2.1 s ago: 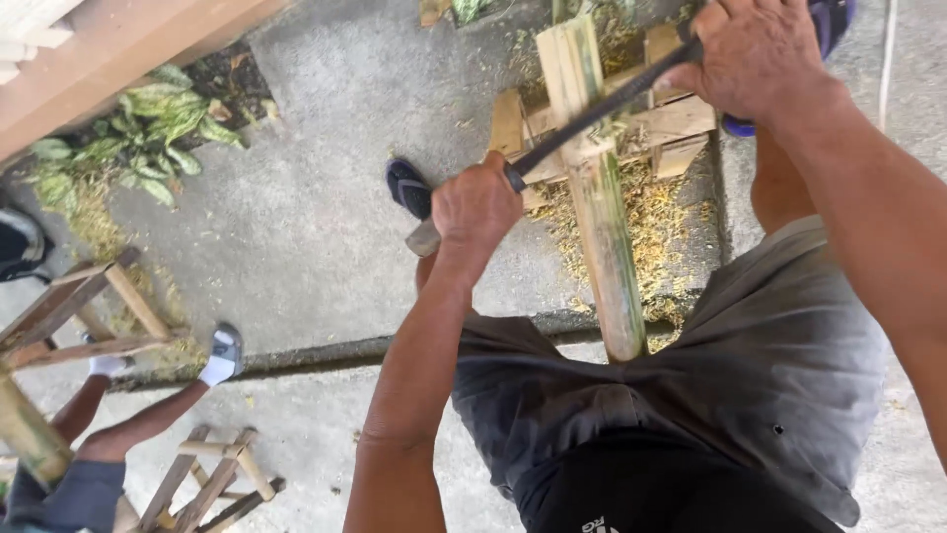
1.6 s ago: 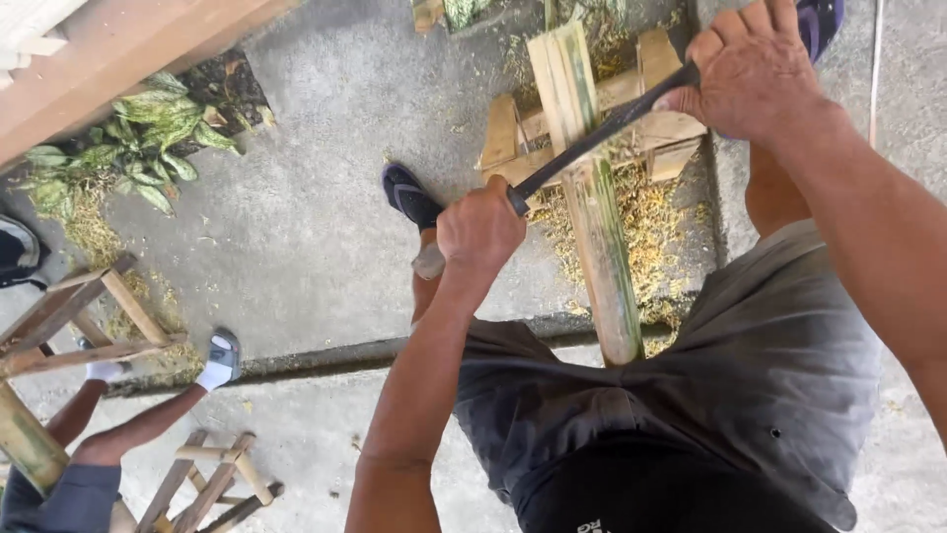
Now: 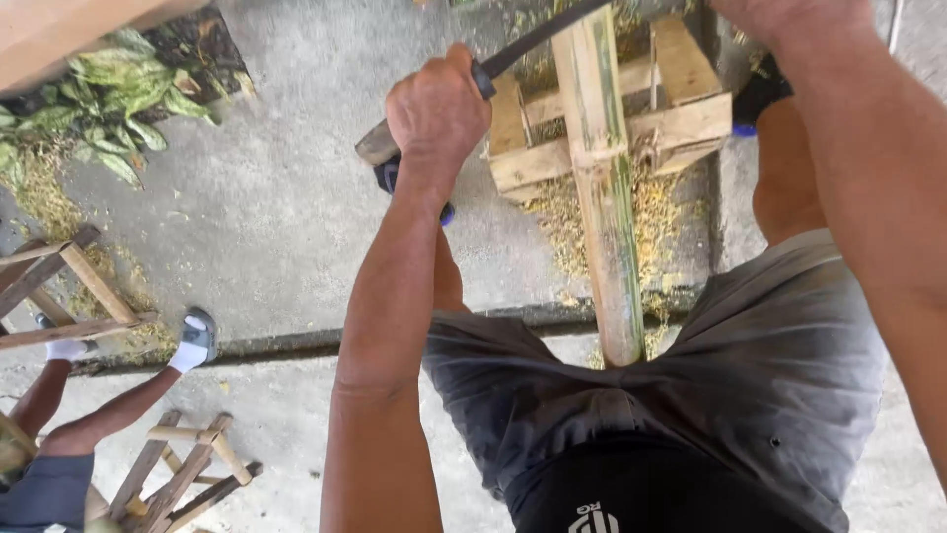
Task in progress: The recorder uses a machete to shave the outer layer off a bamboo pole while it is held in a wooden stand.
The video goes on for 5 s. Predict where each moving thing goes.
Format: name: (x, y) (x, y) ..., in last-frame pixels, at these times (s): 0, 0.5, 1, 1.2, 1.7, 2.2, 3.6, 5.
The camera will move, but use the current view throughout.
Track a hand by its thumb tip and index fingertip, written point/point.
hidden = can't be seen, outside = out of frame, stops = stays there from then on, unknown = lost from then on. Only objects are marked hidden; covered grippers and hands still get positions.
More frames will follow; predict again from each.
machete with wooden handle: (570, 18) (606, 118) (599, 89) (608, 112) (601, 100) (609, 130) (601, 122) (480, 229)
bamboo pole: (604, 185) (604, 185) (604, 185) (604, 185) (604, 185) (604, 185) (604, 185) (595, 227)
left hand: (473, 76)/(460, 79) (493, 165)/(487, 167) (501, 157)/(488, 166) (498, 158)/(487, 169) (495, 164)/(486, 176) (502, 172)/(487, 174) (494, 175)/(482, 181) (540, 291)/(527, 286)

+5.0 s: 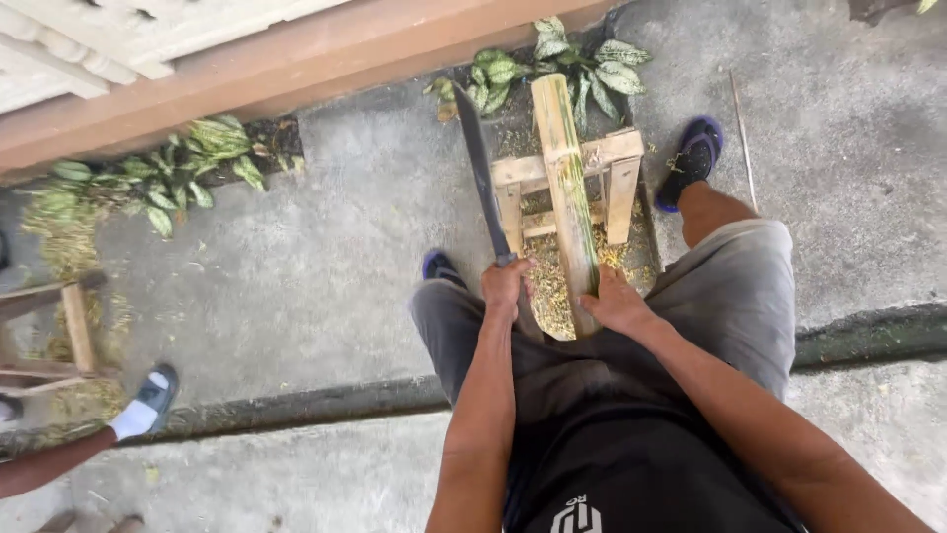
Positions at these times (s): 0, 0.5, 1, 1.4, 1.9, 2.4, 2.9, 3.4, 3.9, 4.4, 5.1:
machete with wooden handle: (490, 207) (490, 181) (513, 171) (512, 186) (515, 196) (510, 143) (538, 96) (532, 96) (531, 101) (527, 106) (529, 87)
bamboo pole: (571, 207) (567, 171) (563, 175) (564, 185) (565, 193) (560, 173) stops
left hand: (532, 260)/(521, 262) (529, 234)/(520, 243) (540, 232)/(530, 241) (544, 245)/(531, 255) (553, 259)/(547, 257) (516, 223)/(495, 222) (468, 108)/(470, 106) (460, 103)/(463, 102) (461, 105)/(464, 98) (468, 102)/(472, 91) (469, 88)/(471, 91)
right hand: (581, 295)/(604, 259) (556, 263)/(593, 247) (558, 270)/(575, 250) (559, 271)/(574, 252) (562, 273)/(566, 256) (569, 209)/(600, 176) (578, 82)/(588, 78) (584, 80)/(586, 74) (570, 117)/(590, 72) (574, 139)/(582, 95) (581, 83)/(583, 81)

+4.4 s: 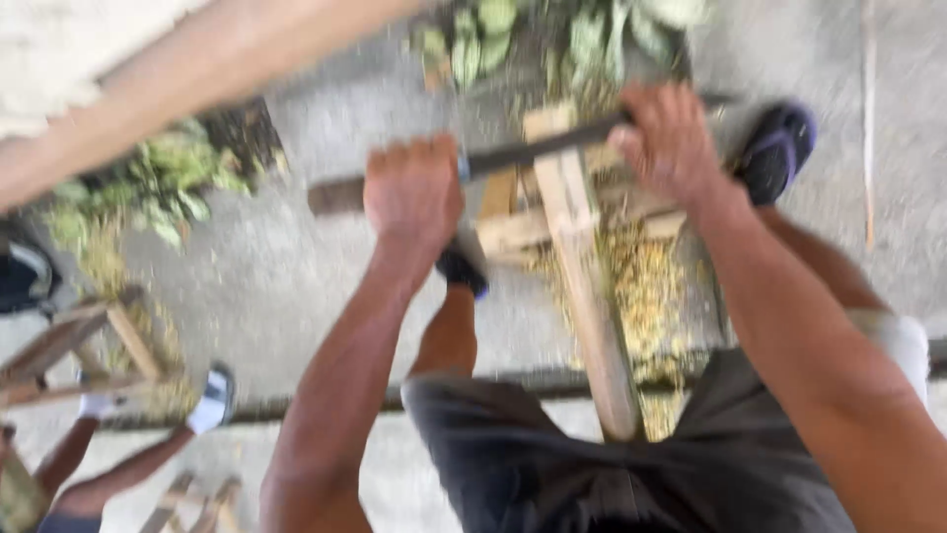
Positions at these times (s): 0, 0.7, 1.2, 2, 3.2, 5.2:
machete with wooden handle: (528, 150) (529, 117) (553, 119) (557, 114) (547, 145) (529, 94)
left hand: (433, 175)/(437, 161) (435, 138)/(438, 145) (436, 162)/(439, 161) (444, 165)/(444, 161) (434, 184)/(438, 175) (448, 177)/(438, 144)
right hand: (604, 186)/(621, 90) (614, 115)/(623, 68) (602, 117)/(630, 62) (599, 103)/(638, 49) (617, 110)/(642, 46) (621, 51)/(657, 16)

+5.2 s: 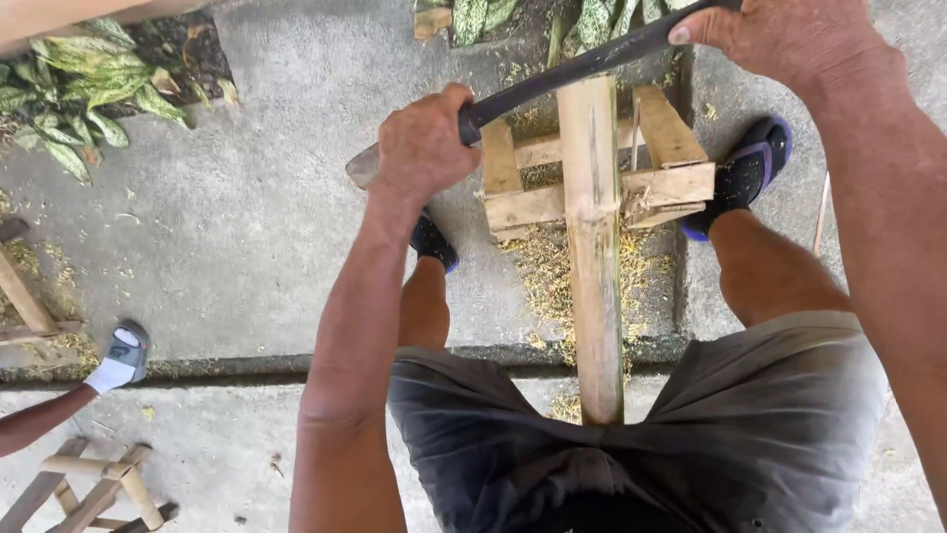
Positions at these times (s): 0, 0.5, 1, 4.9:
machete with wooden handle: (577, 68) (572, 67) (577, 91) (593, 134)
left hand: (472, 146)/(465, 107) (479, 121)/(465, 111) (475, 149)/(463, 138) (540, 154)/(501, 164)

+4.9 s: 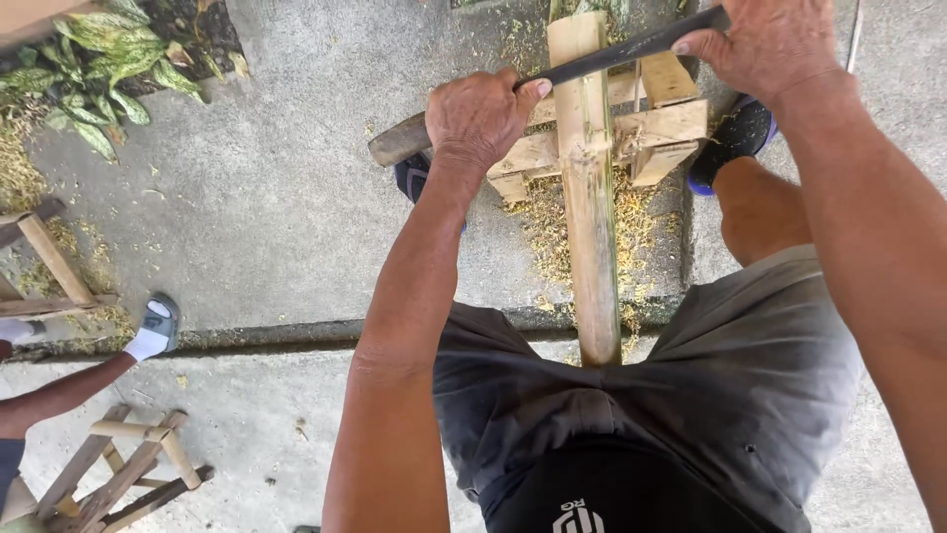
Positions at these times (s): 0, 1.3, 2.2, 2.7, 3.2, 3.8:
machete with wooden handle: (599, 61) (601, 81) (580, 3) (588, 34) (600, 86) (596, 95)
left hand: (546, 83)/(508, 101) (546, 113)/(502, 134) (545, 28)/(499, 61) (544, 57)/(501, 84) (550, 105)/(504, 123) (558, 117)/(521, 144)

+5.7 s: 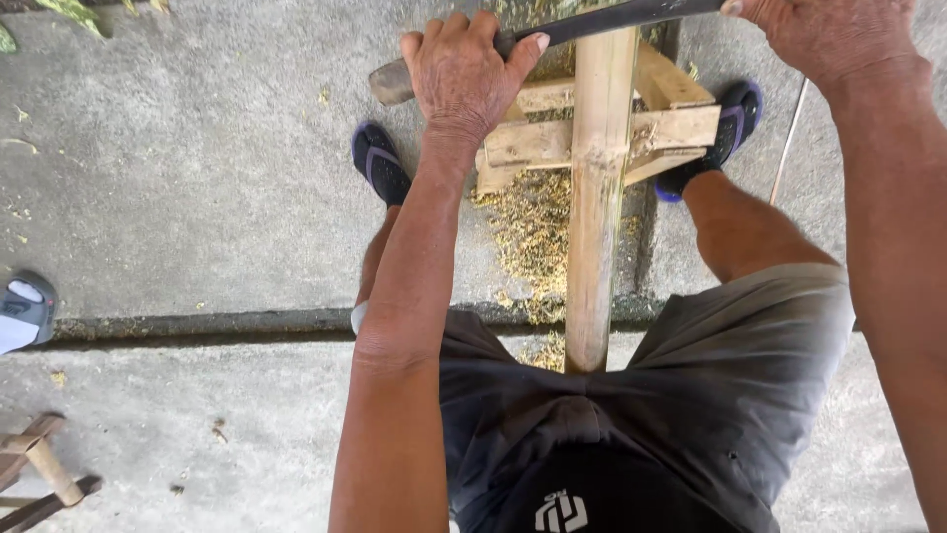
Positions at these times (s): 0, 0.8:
machete with wooden handle: (599, 21) (627, 74)
left hand: (544, 50)/(493, 52) (541, 80)/(492, 89)

